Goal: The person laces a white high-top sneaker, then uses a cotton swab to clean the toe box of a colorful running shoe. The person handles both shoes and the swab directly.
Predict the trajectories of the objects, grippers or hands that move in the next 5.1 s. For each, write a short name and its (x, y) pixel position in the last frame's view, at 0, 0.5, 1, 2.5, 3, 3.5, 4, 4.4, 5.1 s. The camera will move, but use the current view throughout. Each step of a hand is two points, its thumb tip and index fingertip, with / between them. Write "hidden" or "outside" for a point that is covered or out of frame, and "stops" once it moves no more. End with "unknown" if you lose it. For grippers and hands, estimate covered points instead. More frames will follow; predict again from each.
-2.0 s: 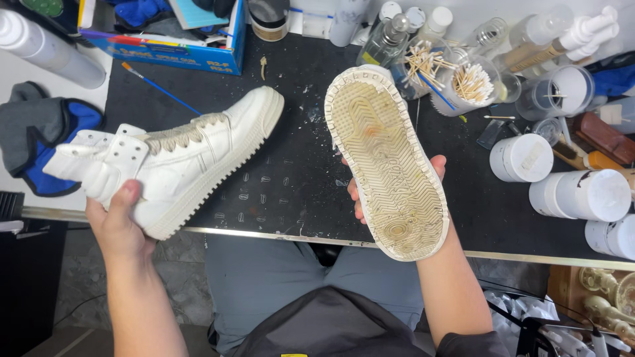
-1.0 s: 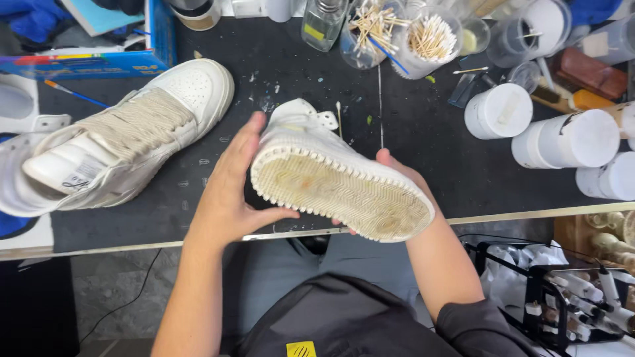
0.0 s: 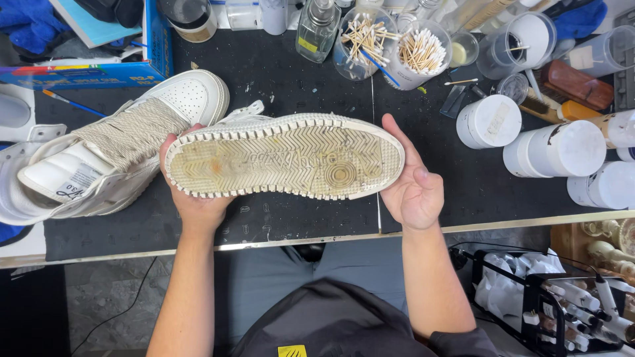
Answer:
white high-top sneaker: (109, 151) (109, 151) (109, 151) (109, 151) (109, 151) (109, 151) (109, 151) (109, 151) (136, 145)
white high-top sneaker: (286, 156) (288, 154) (287, 159) (279, 151) (283, 148) (290, 146) (272, 169) (244, 185) (195, 225)
left hand: (246, 190)/(175, 137) (245, 190)/(176, 138) (251, 190)/(181, 135) (260, 159)/(183, 105) (264, 162)/(189, 107) (251, 186)/(212, 155) (221, 220)/(200, 189) (239, 197)/(172, 153) (134, 199)/(49, 180)
right hand: (423, 172)/(386, 122) (403, 184)/(391, 121) (394, 183)/(390, 125) (396, 186)/(384, 132) (392, 175)/(384, 129) (378, 174)/(379, 129) (357, 181)/(366, 164) (363, 174)/(360, 131) (297, 197)/(275, 175)

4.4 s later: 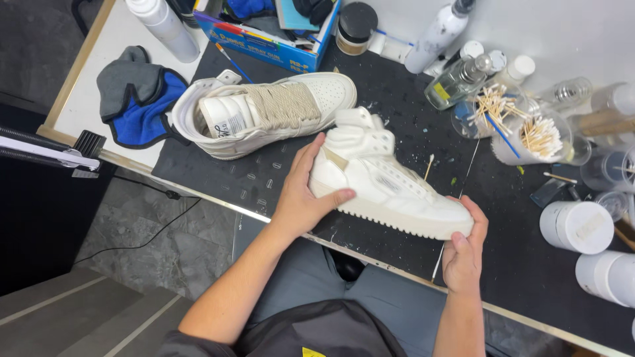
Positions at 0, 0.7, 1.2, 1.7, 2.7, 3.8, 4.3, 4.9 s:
white high-top sneaker: (263, 112) (287, 116) (346, 108) (384, 138) (377, 140) (372, 134) (376, 137) (370, 140)
white high-top sneaker: (385, 186) (318, 198) (309, 200) stops
left hand: (349, 194)/(321, 135) (267, 154)/(225, 110) (315, 94)/(307, 61) (323, 73)/(339, 76) (317, 95)/(332, 82) (310, 81)/(321, 82) (318, 132)/(326, 85) (315, 104)/(295, 92)
right hand: (454, 231)/(465, 195) (383, 220)/(379, 193) (409, 185)/(476, 146) (471, 180)/(472, 152) (470, 195)/(464, 147) (460, 176)/(470, 157) (444, 172)/(466, 151) (450, 176)/(465, 153)

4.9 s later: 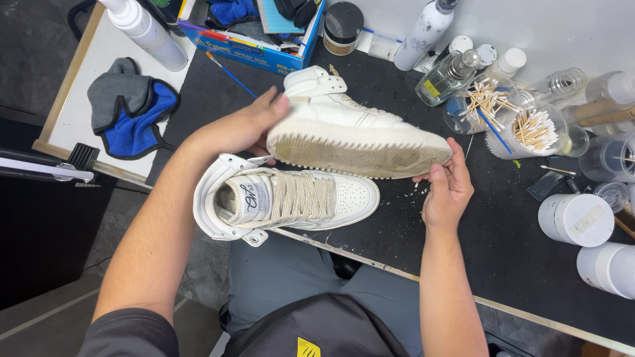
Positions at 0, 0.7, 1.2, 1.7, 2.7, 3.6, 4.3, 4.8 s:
white high-top sneaker: (352, 134) (359, 140) (352, 139) (352, 140) (331, 127) (501, 49) hidden hidden
left hand: (286, 103)/(271, 92) (295, 106)/(298, 137) (321, 167)/(341, 124) (326, 172)/(351, 128) (274, 150)/(270, 90) (446, 146)/(460, 53) unknown
right hand: (436, 164)/(450, 139) (441, 166)/(457, 139) (427, 166)/(437, 142) (422, 164)/(431, 141) (389, 175)/(413, 128) (620, 233)/outside (481, 235)/(494, 217) (470, 221)/(474, 209)

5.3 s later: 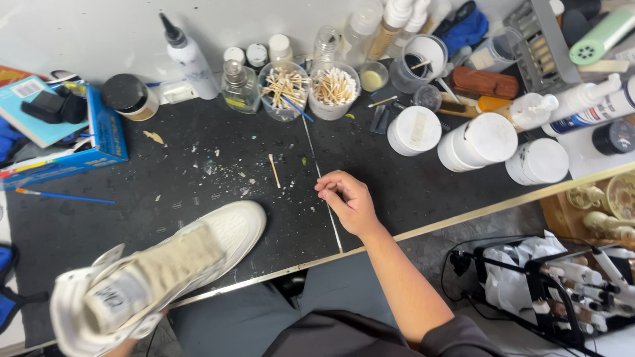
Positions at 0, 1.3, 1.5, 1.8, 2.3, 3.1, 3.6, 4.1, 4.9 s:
mint and blue running shoe: hidden hidden hidden hidden hidden (271, 183) (235, 206) (248, 235) (239, 255)
mint and blue running shoe: hidden hidden hidden hidden hidden hidden hidden outside (200, 201)
right hand: (323, 193)/(319, 184) (329, 185)/(329, 178) (354, 141)/(361, 132) outside unknown

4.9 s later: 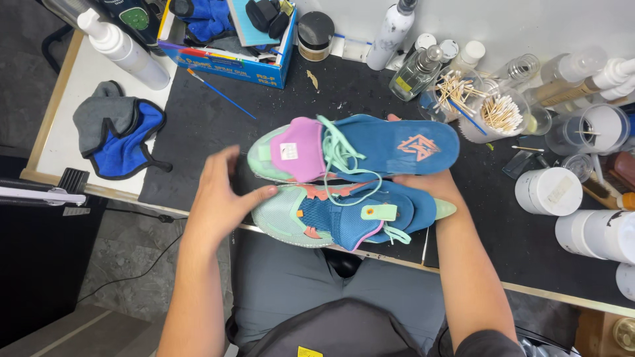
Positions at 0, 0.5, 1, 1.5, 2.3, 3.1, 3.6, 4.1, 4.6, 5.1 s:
mint and blue running shoe: (342, 215) (345, 213) (374, 196) (422, 217) (423, 226) (228, 150) (240, 147) (272, 147) (273, 153) (270, 141)
mint and blue running shoe: (332, 151) (311, 141) (312, 134) (324, 135) (324, 135) (351, 140) (392, 166) (391, 164) (387, 168) (377, 182)
blue insole: (402, 146) (372, 109) (328, 65) (339, 73) (339, 73) (358, 65) (407, 96) (406, 95) (398, 100) (406, 112)
mint green shoelace: (342, 154) (327, 144) (324, 117) (332, 116) (332, 116) (354, 128) (400, 156) (403, 150) (395, 154) (398, 155)
left hand: (279, 193)/(242, 149) (283, 179)/(251, 136) (291, 215)/(273, 176) (305, 195)/(292, 161) (369, 291)/(348, 200) (229, 170)/(225, 154) (237, 168)/(234, 160) (290, 166)/(256, 144) (274, 176)/(259, 148) (311, 218)/(312, 209)
right hand: (394, 181)/(400, 128) (433, 232)/(452, 182) (430, 156)/(434, 137) (456, 159)/(447, 143) (496, 176)/(476, 146) (354, 190)/(375, 144) (386, 217)/(415, 177) (396, 213)/(423, 181) (405, 183)/(429, 153) (391, 179)/(407, 150)

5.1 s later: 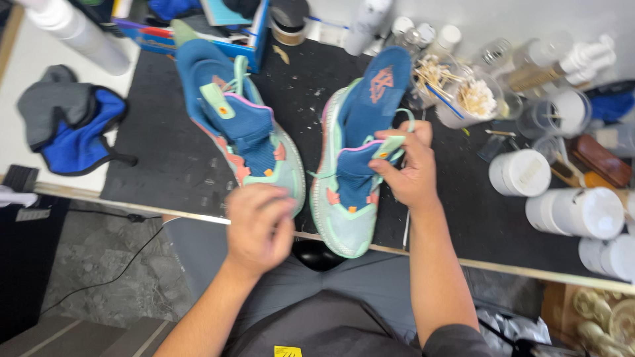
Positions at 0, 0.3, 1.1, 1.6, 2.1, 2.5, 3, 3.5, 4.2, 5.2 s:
mint and blue running shoe: (352, 169) (352, 173) (369, 159) (388, 171) (388, 179) (394, 186) (388, 186) (384, 183) (368, 192) (368, 192)
blue insole: (377, 94) (371, 99) (348, 95) (268, 40) (293, 46) (331, 55) stops
mint green shoelace: (372, 141) (365, 149) (369, 141) (389, 154) (382, 169) (383, 175) (392, 180) (358, 49) (347, 104) (347, 104)
left hand: (286, 206)/(286, 197) (329, 183)/(330, 138) (326, 104)/(318, 102) (208, 24)/(191, 33) (258, 13)/outside (370, 162)/(391, 146) (380, 183)/(399, 162) outside (418, 51)/(421, 24) (401, 62)/(413, 37)
right hand: (366, 164)/(380, 135) (366, 171)/(381, 150) (398, 163)/(424, 129) (395, 219)/(428, 159) (419, 221)/(448, 171) (416, 224)/(434, 181) (410, 224)/(428, 182) (410, 224)/(430, 180) (462, 105)/(469, 90) (461, 112)/(464, 101)

